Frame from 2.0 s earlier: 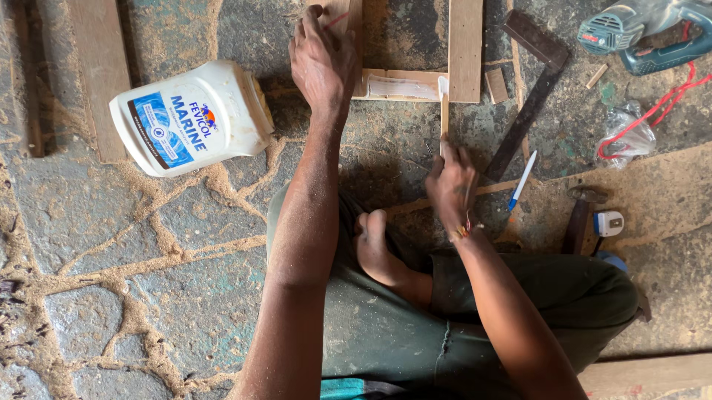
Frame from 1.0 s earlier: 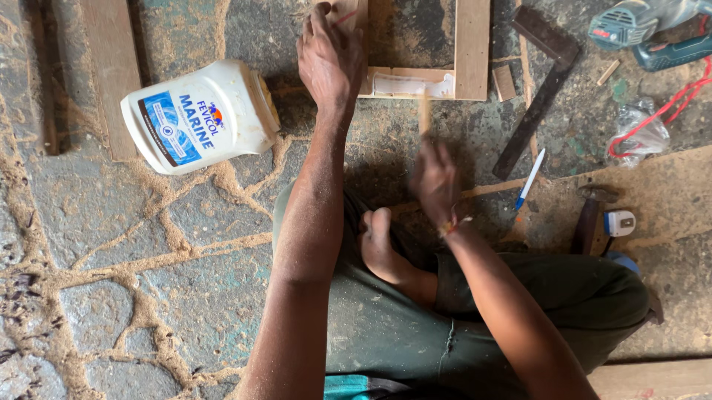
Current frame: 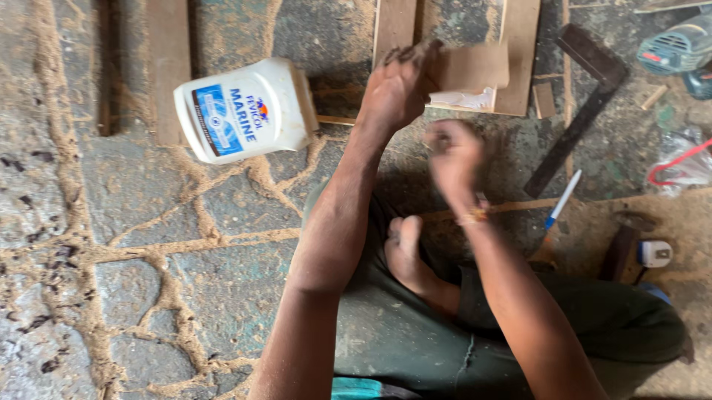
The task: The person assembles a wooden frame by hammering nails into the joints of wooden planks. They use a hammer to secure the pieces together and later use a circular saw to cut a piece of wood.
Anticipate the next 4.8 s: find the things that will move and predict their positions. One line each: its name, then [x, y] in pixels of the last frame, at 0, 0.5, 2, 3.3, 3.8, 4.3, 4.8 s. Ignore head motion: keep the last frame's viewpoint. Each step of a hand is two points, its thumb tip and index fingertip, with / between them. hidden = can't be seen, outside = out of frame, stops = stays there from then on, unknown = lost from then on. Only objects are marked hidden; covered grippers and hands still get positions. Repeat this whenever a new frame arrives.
short wooden plank with red mark: [462, 68] [461, 91] [474, 91] [460, 87] stops
hammer with purple wooden handle: [621, 249] [621, 249] [677, 163] [603, 174] [543, 137] [527, 134] [570, 136]
left hand: [401, 79]/[427, 38] [415, 95]/[431, 57] [473, 129]/[477, 84] [390, 74]/[396, 52] [380, 72]/[362, 27] [380, 75]/[363, 40] [407, 96]/[391, 55]
right hand: [436, 135]/[432, 126] [487, 119]/[497, 108] [617, 163]/[645, 163] [541, 163]/[550, 145] [467, 140]/[458, 130] [452, 138]/[448, 124] [514, 142]/[507, 131]

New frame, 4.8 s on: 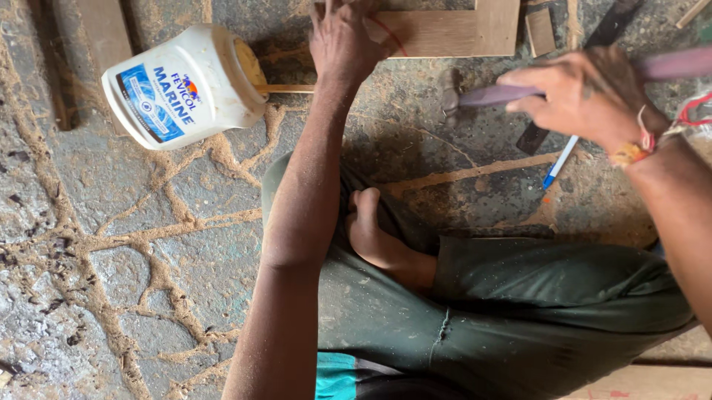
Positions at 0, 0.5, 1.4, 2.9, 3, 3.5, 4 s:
hammer with purple wooden handle: [567, 81] [567, 84] [511, 70] [579, 72] stops
left hand: [391, 49]/[365, 2] [372, 26]/outside [376, 28]/[355, 11] [387, 34]/[385, 3] [393, 37]/[385, 1] [402, 52]/[390, 6] [399, 51]/[390, 8]
right hand: [514, 92]/[506, 79] [507, 100]/[501, 83] [438, 90]/[434, 71] [527, 95]/[525, 74] [528, 96]/[522, 77] [520, 98]/[518, 78] [519, 99]/[519, 78]

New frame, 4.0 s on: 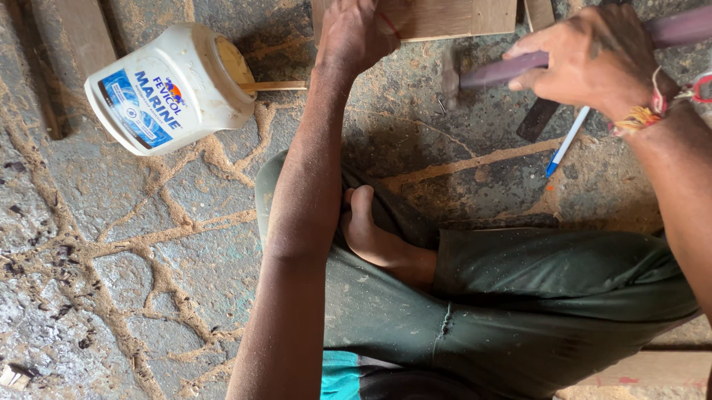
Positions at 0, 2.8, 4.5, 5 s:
hammer with purple wooden handle: [576, 53] [575, 85] [536, 47] [531, 51]
right hand: [515, 81]/[514, 58] [516, 85]/[521, 61] [540, 53]/[547, 48] [533, 54]/[539, 52]

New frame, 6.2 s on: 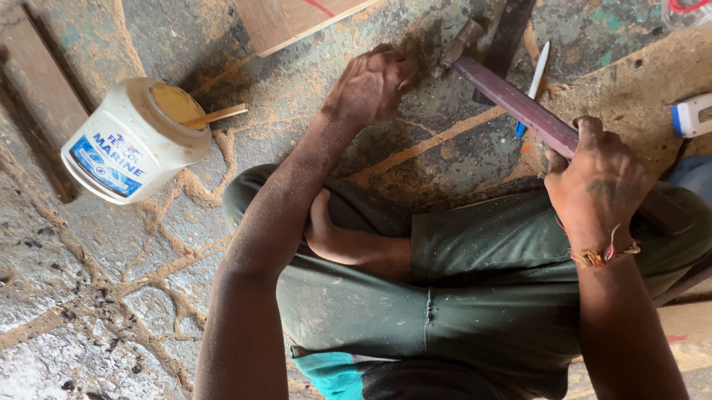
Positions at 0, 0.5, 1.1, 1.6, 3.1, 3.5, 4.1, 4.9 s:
hammer with purple wooden handle: [545, 126] [537, 110] [456, 62] [447, 64] [465, 48] [458, 48] [467, 49] [461, 46]
left hand: [389, 78]/[404, 71] outside outside outside outside unknown
right hand: [555, 155]/[584, 138] [553, 144]/[585, 138] [460, 110]/[480, 105] [455, 112]/[477, 109] [465, 103]/[488, 101] [459, 102]/[481, 95] [468, 100]/[488, 97] [462, 106]/[479, 107]

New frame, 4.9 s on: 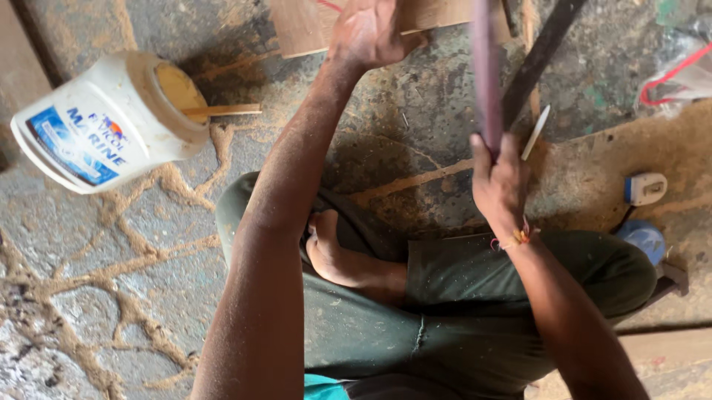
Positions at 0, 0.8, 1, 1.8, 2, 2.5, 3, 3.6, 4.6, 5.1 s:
hammer with purple wooden handle: [488, 89] [518, 99] [480, 100] [510, 96] [505, 92] [505, 105] [510, 108] [497, 97] [537, 53] [532, 60]
left hand: [425, 35]/outside [428, 40]/outside [429, 43]/outside [427, 25]/outside [426, 21]/outside [405, 86]/[407, 91] [403, 111]/[401, 92] [395, 108]/[396, 98] outside outside
right hand: [479, 146]/[493, 150] [489, 148]/[506, 150] [486, 145]/[505, 145] [491, 133]/[509, 136] [490, 137]/[496, 141] [493, 135]/[492, 141] [497, 143]/[502, 145] [482, 141]/[491, 145] [509, 120]/[525, 123] [506, 124]/[521, 126]

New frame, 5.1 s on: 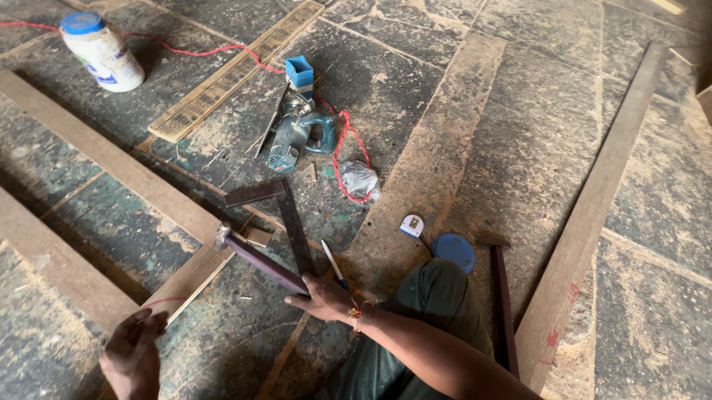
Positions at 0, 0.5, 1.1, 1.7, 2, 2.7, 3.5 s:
hammer with purple wooden handle: [273, 268] [271, 265] [282, 285] [279, 285] [248, 308] [238, 325] [232, 319]
left hand: [151, 318]/[147, 314] [159, 301]/[157, 302] [169, 323]/[173, 319] [161, 323]/[168, 320] [166, 321]/[167, 319] [167, 321]/[170, 323] [172, 319]/[170, 319]
right hand: [288, 299]/[307, 291] [288, 298]/[307, 287] [289, 313]/[308, 302] [287, 308]/[306, 297] [274, 328]/[287, 322] [268, 341]/[283, 332] [261, 339]/[277, 330]

